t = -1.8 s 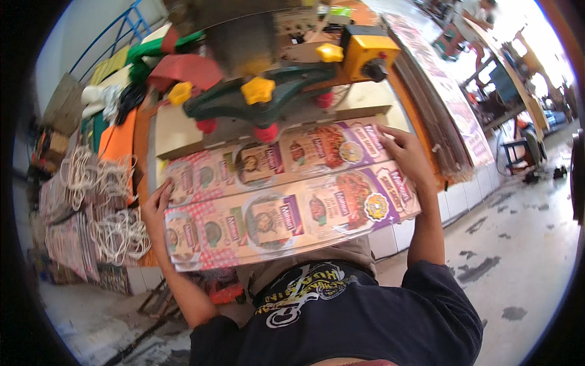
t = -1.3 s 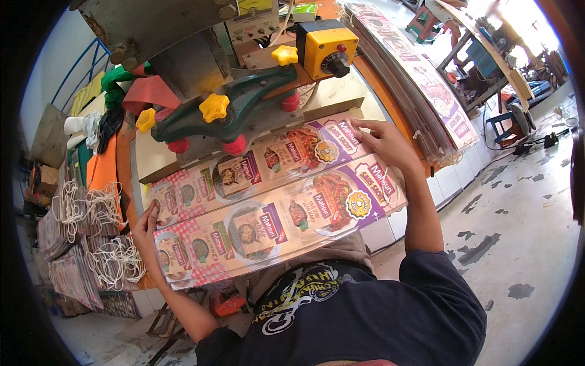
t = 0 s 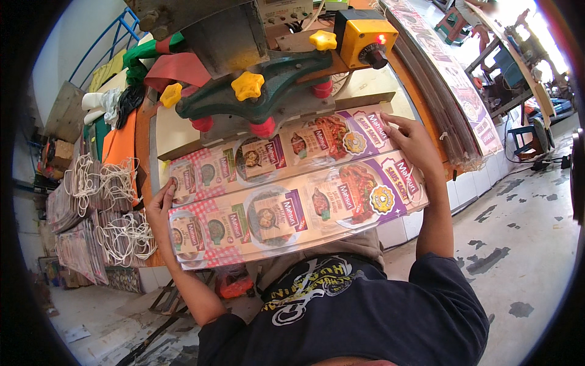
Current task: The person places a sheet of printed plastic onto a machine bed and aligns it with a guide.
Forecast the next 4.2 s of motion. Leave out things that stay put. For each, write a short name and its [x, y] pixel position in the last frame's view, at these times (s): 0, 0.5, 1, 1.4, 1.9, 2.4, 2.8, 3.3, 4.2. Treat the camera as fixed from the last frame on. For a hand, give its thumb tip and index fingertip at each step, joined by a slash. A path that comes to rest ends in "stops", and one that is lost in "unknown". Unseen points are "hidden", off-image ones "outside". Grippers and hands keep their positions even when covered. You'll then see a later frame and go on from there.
left hand: [170, 187]/[169, 180] [170, 187]/[169, 181] [169, 188]/[168, 182] [170, 187]/[168, 181] [170, 189]/[168, 179] [171, 187]/[169, 179] [171, 187]/[169, 179] [166, 188]/[163, 177] [162, 185]/[156, 172]
right hand: [387, 129]/[385, 117] [387, 129]/[384, 116] [388, 130]/[385, 120] [388, 130]/[385, 119] [386, 130]/[385, 120] [387, 129]/[385, 117] [387, 129]/[384, 115] [391, 124]/[385, 113] [397, 117]/[391, 119]

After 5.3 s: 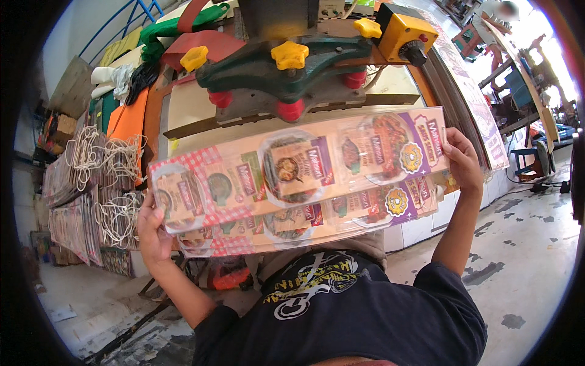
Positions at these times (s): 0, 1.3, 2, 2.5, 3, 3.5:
printed Mahsuri sheet in clear plastic: [309, 165] [313, 201] [293, 207] [295, 204] [299, 203] [311, 201]
thin clear plastic trim strip: hidden hidden [177, 206] [175, 184] [188, 138] [265, 163]
left hand: [157, 208]/[161, 186] [188, 218]/[203, 199] [196, 213]/[217, 202] [198, 210]/[216, 195] [171, 231]/[183, 212] [168, 237]/[172, 227]
right hand: [446, 143]/[441, 136] [213, 185]/[202, 165] [180, 178]/[179, 168] [173, 155]/[170, 145] [203, 89]/[191, 82] [303, 148]/[292, 142]

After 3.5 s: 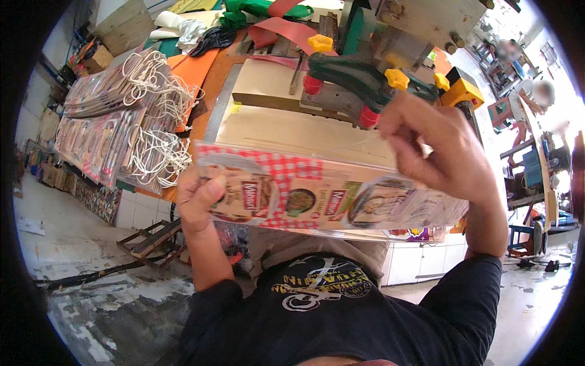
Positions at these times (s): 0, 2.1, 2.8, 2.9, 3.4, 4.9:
printed Mahsuri sheet in clear plastic: [361, 197] [316, 194] [288, 192] [280, 190] [277, 181] [349, 209]
thin clear plastic trim strip: [370, 144] [492, 161] [496, 191] [497, 196] [498, 221] hidden
left hand: [214, 185]/[220, 178] [122, 184]/[132, 167] [121, 179]/[129, 164] [119, 174]/[126, 164] [133, 178]/[136, 156] [218, 169]/[210, 170]
right hand: [401, 143]/[399, 136] [531, 160]/[533, 162] [526, 221]/[524, 224] [517, 234]/[516, 235] [510, 228]/[507, 220] [441, 219]/[440, 220]

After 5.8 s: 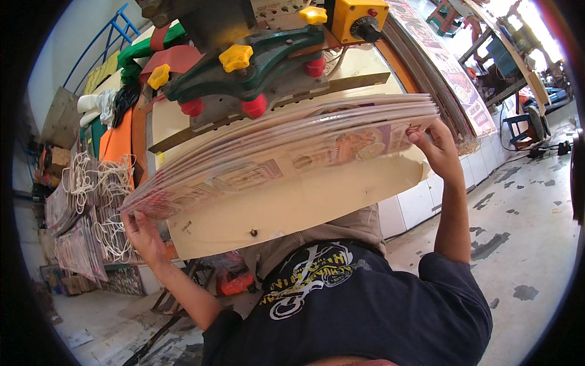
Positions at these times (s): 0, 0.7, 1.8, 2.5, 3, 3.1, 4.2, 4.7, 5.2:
stack of printed Mahsuri sheets: [277, 146] [285, 138] [291, 143] [291, 147] [290, 147] [290, 146] [289, 151] [284, 157] [280, 155]
left hand: [138, 213]/[131, 197] [129, 199]/[138, 181] [128, 206]/[135, 186] [129, 205]/[135, 186] [128, 207]/[135, 187] [128, 207]/[135, 187] [134, 214]/[142, 182] [139, 216]/[149, 187] [136, 210]/[142, 197]
right hand: [409, 137]/[407, 122] [411, 134]/[421, 111] [411, 143]/[421, 130] [408, 144]/[424, 135] [411, 147]/[424, 119] [410, 147]/[422, 116] [406, 137]/[402, 110] [406, 137]/[394, 115] [407, 130]/[401, 121]

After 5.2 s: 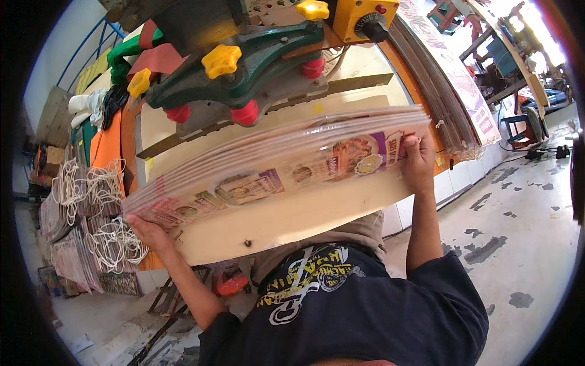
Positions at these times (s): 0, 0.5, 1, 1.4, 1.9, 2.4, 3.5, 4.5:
printed Mahsuri sheet in clear plastic: [279, 179] [288, 194] [292, 201] stops
stack of printed Mahsuri sheets: [274, 157] [288, 199] [292, 206] stops
left hand: [127, 217]/[133, 203] [151, 213]/[158, 215] [153, 215]/[163, 221] [156, 214]/[165, 223] [154, 217]/[162, 223] [162, 217]/[144, 197] [190, 214]/[177, 191] [191, 215]/[177, 191]
right hand: [409, 136]/[403, 124] [395, 134]/[395, 150] [398, 143]/[408, 148] [375, 160]/[382, 123] [369, 163]/[374, 130] [368, 163]/[374, 130] [370, 163]/[386, 120] [373, 162]/[390, 120]

